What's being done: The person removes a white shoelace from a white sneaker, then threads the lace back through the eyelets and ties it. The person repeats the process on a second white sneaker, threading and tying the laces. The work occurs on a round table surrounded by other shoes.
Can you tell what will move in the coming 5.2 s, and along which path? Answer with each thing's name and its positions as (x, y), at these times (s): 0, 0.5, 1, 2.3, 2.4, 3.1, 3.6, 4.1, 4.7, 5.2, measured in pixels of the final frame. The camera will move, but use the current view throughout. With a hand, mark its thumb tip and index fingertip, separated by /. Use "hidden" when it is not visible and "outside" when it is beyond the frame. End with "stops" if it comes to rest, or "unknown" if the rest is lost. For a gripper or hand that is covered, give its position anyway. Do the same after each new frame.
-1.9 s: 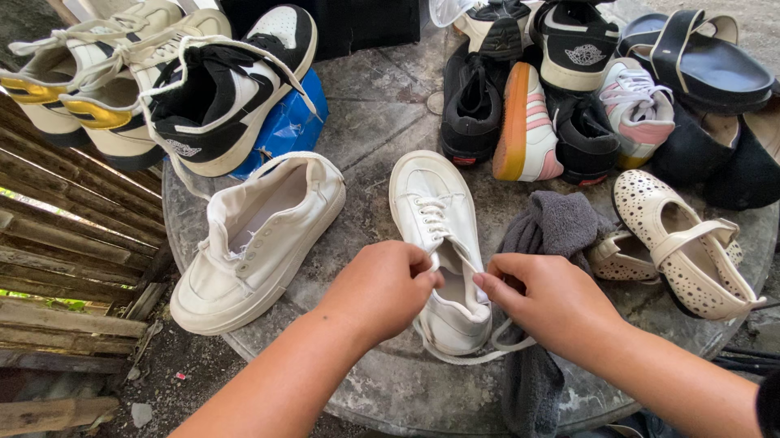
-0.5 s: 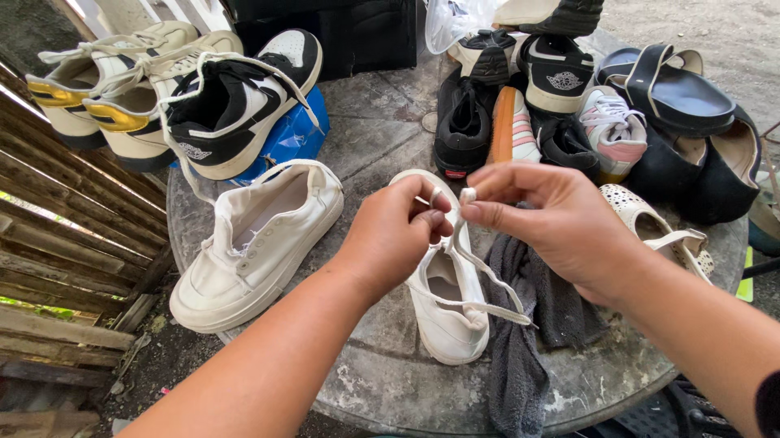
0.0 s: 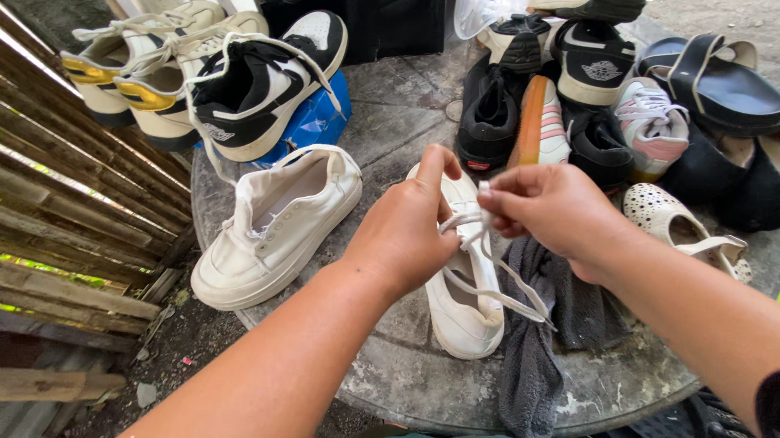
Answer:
white shoelace: (468, 226) (461, 242) (450, 234) (446, 231) (452, 233) (457, 215) (470, 218) (457, 238) (454, 252) (453, 245)
left hand: (455, 235)/(447, 179) (456, 231)/(449, 230) (382, 234)/(378, 211) (418, 194)/(422, 203) (440, 219)/(444, 214) (450, 194)/(419, 155) (456, 223)/(446, 143) (457, 243)/(439, 223) (459, 263)/(446, 234) (397, 242)/(387, 228)
right hand: (484, 197)/(481, 202) (475, 230)/(460, 241) (536, 216)/(534, 214) (473, 311)/(458, 281) (500, 248)/(489, 266) (463, 180)/(460, 186) (482, 198)/(485, 202) (469, 245)/(458, 251) (462, 266)/(454, 269) (510, 222)/(509, 208)

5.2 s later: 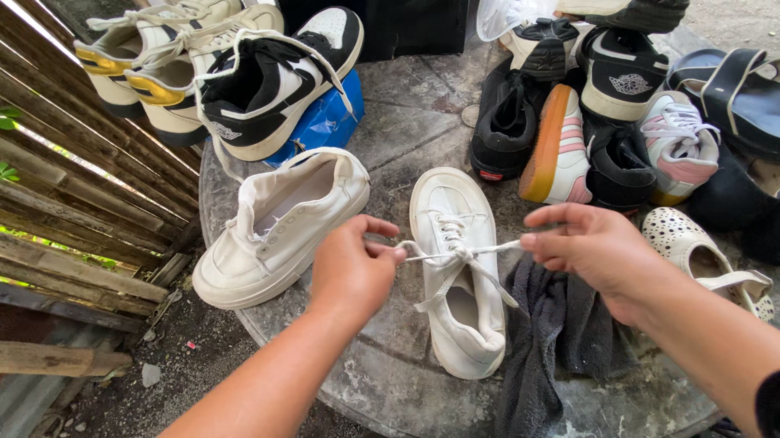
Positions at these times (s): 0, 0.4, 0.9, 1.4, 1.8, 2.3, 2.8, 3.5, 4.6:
white sneaker: (458, 270) (458, 270) (426, 217) (418, 96) (386, 120) stops
white sneaker: (280, 229) (280, 229) (280, 229) (280, 229) (280, 229) (282, 236) (352, 229) (393, 275) (385, 289)
white shoelace: (461, 254) (456, 255) (420, 92) stops
white shoelace: (216, 75) (216, 75) (216, 75) (216, 75) (184, 109) (196, 108) (193, 42) (464, 321) (465, 319)
left hand: (401, 252)/(392, 237) (391, 249)/(382, 243) (348, 222)/(362, 219) (318, 188)/(336, 185) (221, 144)/(191, 123) (211, 128)/(222, 130) (220, 61)/(210, 69) (523, 304)/(514, 288) (486, 267)/(460, 271)
right hand: (520, 240)/(521, 224) (471, 312)/(509, 269) (465, 248)/(477, 257) (438, 110)/(443, 127) (395, 154)/(402, 113) (324, 181)/(327, 144) (428, 193)/(430, 193) (474, 350)/(481, 350) (497, 367)/(534, 352)

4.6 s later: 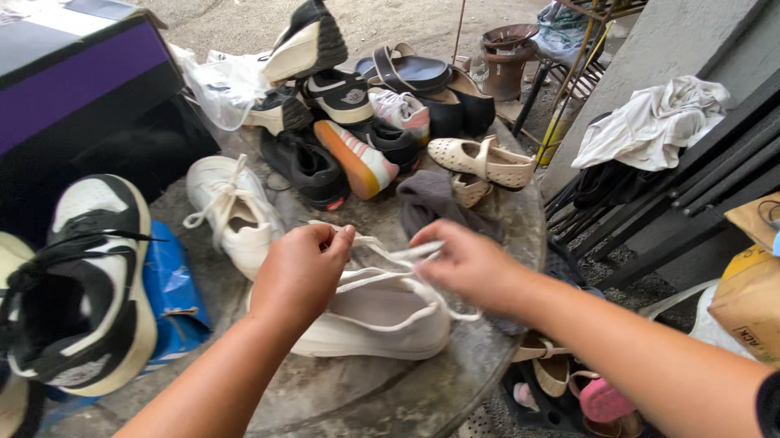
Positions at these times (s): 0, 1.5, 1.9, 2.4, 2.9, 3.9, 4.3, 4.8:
white shoelace: (380, 253) (407, 210) (414, 237) (428, 248) (464, 237) (461, 222) (467, 213) (462, 260)
left hand: (354, 226)/(343, 252) (395, 198)/(379, 236) (398, 207)/(381, 241) (436, 219)/(428, 252) (428, 203)/(432, 227) (432, 221)/(447, 245) (413, 225)/(423, 246) (446, 218)/(444, 239)
right hand: (417, 271)/(418, 248) (424, 229)/(425, 188) (409, 196)/(411, 224) (436, 209)/(437, 228) (501, 162)/(491, 165) (453, 194)/(472, 228) (490, 182)/(502, 211) (448, 199)/(455, 235)

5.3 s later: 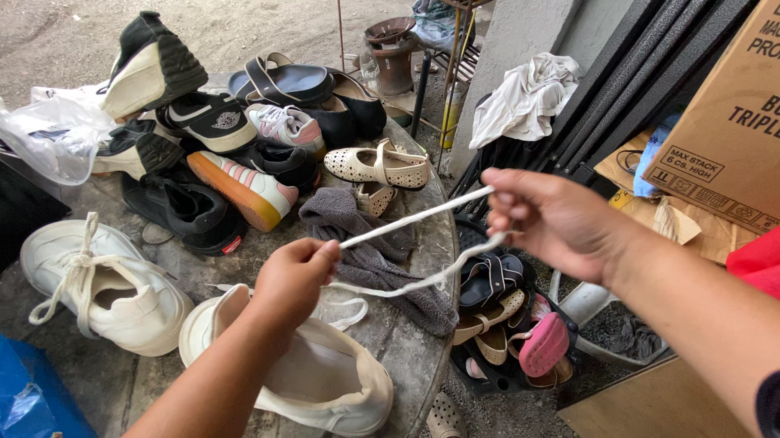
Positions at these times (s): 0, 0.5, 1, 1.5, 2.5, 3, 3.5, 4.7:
white shoelace: (420, 219) (428, 239) (439, 281) (453, 234) (459, 238) (459, 267) (456, 294) (476, 252)
left hand: (335, 245)/(340, 264) (362, 240)/(371, 255) (424, 237)/(429, 253) (425, 235)/(432, 258) (436, 251)/(434, 263) (446, 252)/(438, 265) (455, 250)/(466, 281) (448, 261)/(455, 277)
right hand: (488, 175)/(519, 200) (492, 192)/(487, 187) (415, 217)/(427, 258) (474, 209)/(491, 243) (476, 202)/(500, 230) (440, 228)/(454, 253) (437, 248)/(441, 272) (479, 202)/(477, 203)

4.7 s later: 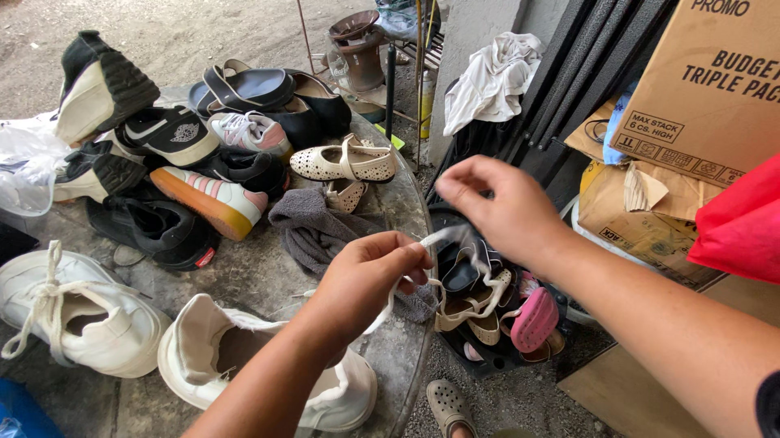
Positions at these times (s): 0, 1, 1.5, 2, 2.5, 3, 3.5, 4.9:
white sneaker: (271, 365) (271, 365) (271, 365) (271, 365) (271, 365) (271, 375) (286, 397) (286, 397)
white shoelace: (445, 237) (439, 201) (400, 279) (390, 255) (288, 280) (253, 326) (162, 350) (262, 346)
left hand: (418, 250)/(428, 265) (381, 234)/(392, 256) (390, 224)/(405, 241) (392, 267)/(393, 272) (249, 279)/(256, 273) (104, 343)/(110, 339) (125, 340)/(140, 335) (186, 387)/(198, 382)
right hand: (442, 188)/(443, 189) (491, 158)/(489, 183) (381, 213)/(380, 235) (390, 227)/(395, 240) (323, 281)/(322, 286) (252, 414)/(259, 369) (184, 368)/(180, 342) (315, 347)/(329, 338)

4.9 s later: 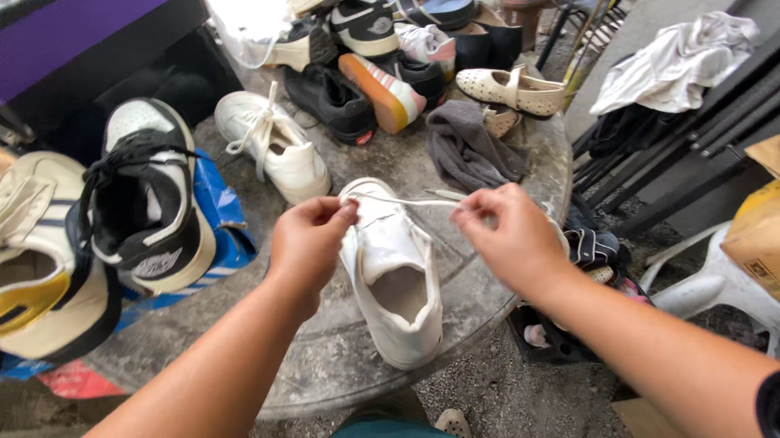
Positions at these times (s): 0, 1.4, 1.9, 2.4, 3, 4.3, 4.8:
white sneaker: (392, 270) (386, 278) (381, 268) (364, 278) (355, 270) (325, 258) (325, 258)
white shoelace: (412, 202) (379, 211) (389, 213) (392, 216) (359, 219) (390, 235) (381, 216)
left hand: (353, 207)/(355, 211) (361, 235)/(354, 214) (359, 245)/(342, 201) (336, 244)/(330, 212) (329, 222)/(320, 191) (349, 277)/(355, 291) (372, 183)/(396, 219)
right hand: (455, 217)/(463, 219) (372, 237)/(377, 231) (395, 220)/(403, 219) (422, 224)/(419, 230) (375, 208)/(369, 215) (404, 209)/(408, 203) (385, 205)/(386, 210)

